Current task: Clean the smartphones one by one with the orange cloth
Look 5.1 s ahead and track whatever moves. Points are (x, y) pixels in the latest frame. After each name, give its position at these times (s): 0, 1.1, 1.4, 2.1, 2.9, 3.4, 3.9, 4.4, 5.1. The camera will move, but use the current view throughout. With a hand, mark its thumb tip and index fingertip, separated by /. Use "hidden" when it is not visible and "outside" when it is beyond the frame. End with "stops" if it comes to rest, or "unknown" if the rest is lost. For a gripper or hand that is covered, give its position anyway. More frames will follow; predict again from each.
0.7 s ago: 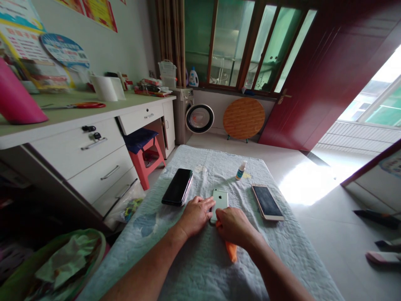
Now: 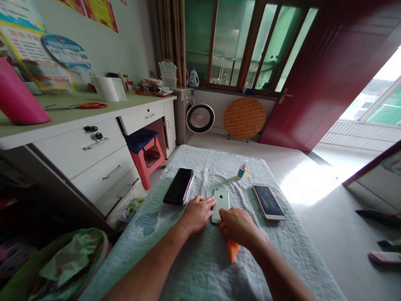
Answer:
orange cloth: (232, 247) (236, 244) (239, 233) (242, 239) (233, 232) (216, 201) (220, 200) (223, 199) (225, 226)
left hand: (211, 212)/(217, 202) (212, 213)/(218, 203) (215, 216)/(218, 202) (216, 225)/(218, 202) (219, 226)/(218, 202) (218, 227)/(216, 194) (216, 226)/(216, 192) (216, 228)/(217, 192) (216, 227)/(219, 204)
right hand: (224, 223)/(222, 221) (230, 223)/(228, 222) (236, 214)/(233, 214) (233, 226)/(232, 232) (224, 219)/(218, 220) (217, 203)/(213, 208) (213, 220)/(206, 223) (225, 200)/(220, 203) (226, 227)/(223, 228)

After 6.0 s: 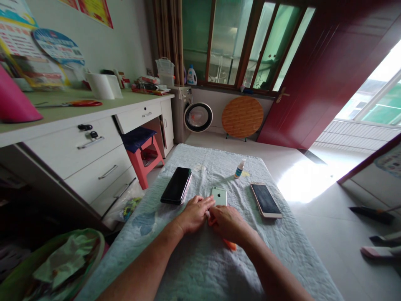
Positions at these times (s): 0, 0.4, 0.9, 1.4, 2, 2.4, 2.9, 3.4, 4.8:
orange cloth: (229, 243) (241, 237) (232, 211) (242, 233) (229, 223) (224, 191) (214, 188) (226, 188) (224, 191)
left hand: (208, 214)/(217, 202) (212, 227)/(217, 203) (214, 226)/(217, 203) stops
right hand: (214, 222)/(211, 221) (231, 219)/(228, 219) (228, 197)/(229, 204) (231, 222)/(234, 228) (223, 209)/(217, 211) (221, 191)/(220, 195) (213, 195)/(210, 194) (225, 193)/(223, 194) (226, 194)/(225, 199)

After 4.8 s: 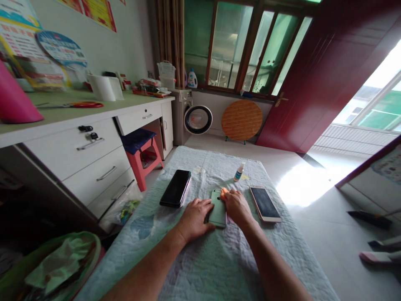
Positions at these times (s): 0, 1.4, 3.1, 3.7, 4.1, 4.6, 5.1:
orange cloth: (224, 194) (236, 220) (243, 216) stops
silver iPhone: (218, 208) (218, 205) (224, 188) (253, 184) (260, 198) stops
left hand: (215, 229)/(216, 209) (223, 219)/(213, 197) (227, 212)/(230, 197) (211, 209)/(216, 199) (208, 209)/(215, 200) stops
right hand: (225, 197)/(224, 203) (231, 204)/(229, 206) unknown

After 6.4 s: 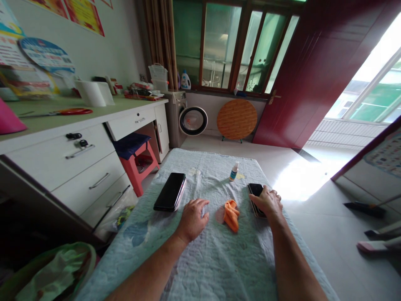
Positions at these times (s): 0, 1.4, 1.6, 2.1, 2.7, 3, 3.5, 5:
orange cloth: (231, 216) (231, 214) (231, 215) (226, 208) (221, 208) (221, 209) (222, 211) (222, 200)
black smartphone: (170, 191) (170, 191) (170, 191) (170, 191) (170, 191) (172, 190) (173, 188) (209, 209)
left hand: (206, 213)/(211, 203) (211, 188)/(212, 190) (211, 195)/(213, 196) (186, 232)/(187, 237) (175, 217)/(179, 210) (177, 202)/(167, 187) (175, 198)/(165, 186) (204, 246)/(196, 215)
right hand: (252, 194)/(264, 188) (224, 209)/(224, 208) (225, 209)/(225, 208) (226, 202)/(226, 201) (220, 204)/(218, 205) (221, 205)/(219, 206) (221, 205)/(218, 207) (221, 202)/(215, 200)

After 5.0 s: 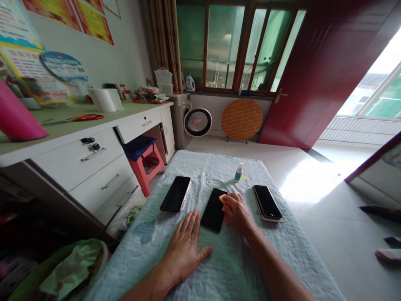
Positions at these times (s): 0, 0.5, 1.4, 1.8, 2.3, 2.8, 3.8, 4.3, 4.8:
orange cloth: (224, 203) (223, 203) (221, 199) (216, 213) (222, 196) (212, 214) (224, 210) (222, 215) (221, 219)
left hand: (209, 247)/(201, 216) (201, 248)/(197, 217) (219, 232)/(211, 213) (222, 229)/(214, 207) (221, 230)/(214, 207) (223, 231)/(214, 204) (222, 233)/(216, 208) (218, 229)/(215, 206) (218, 232)/(216, 210)
right hand: (226, 203)/(219, 201) (226, 207)/(218, 201) (222, 205)/(217, 200) (218, 213)/(214, 219) (224, 200)/(217, 199) (216, 218)/(210, 224) (226, 212)/(223, 219) (215, 225)/(209, 233) (227, 219)/(219, 223)

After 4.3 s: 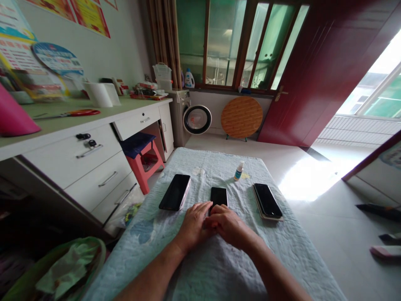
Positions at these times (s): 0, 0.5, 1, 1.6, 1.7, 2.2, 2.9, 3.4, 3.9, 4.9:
orange cloth: (223, 213) (221, 218) (225, 194) (225, 195) (226, 192) (224, 190) (221, 187) (217, 188) (216, 206) hidden
left hand: (218, 228)/(216, 204) (218, 230)/(216, 208) (214, 229)/(215, 207) (213, 229)/(216, 208) (213, 228)/(217, 208) (213, 229)/(218, 212) (212, 228)/(219, 211) (214, 228)/(218, 212) (214, 227)/(219, 220) (214, 228)/(220, 220)
right hand: (216, 224)/(209, 231) (228, 218)/(219, 222) (227, 198)/(220, 196) (228, 197)/(222, 199) (228, 193)/(224, 196) (214, 189)/(210, 192) (223, 188)/(218, 189) (219, 189)/(213, 190) (221, 207)/(211, 213) (226, 187)/(222, 189)

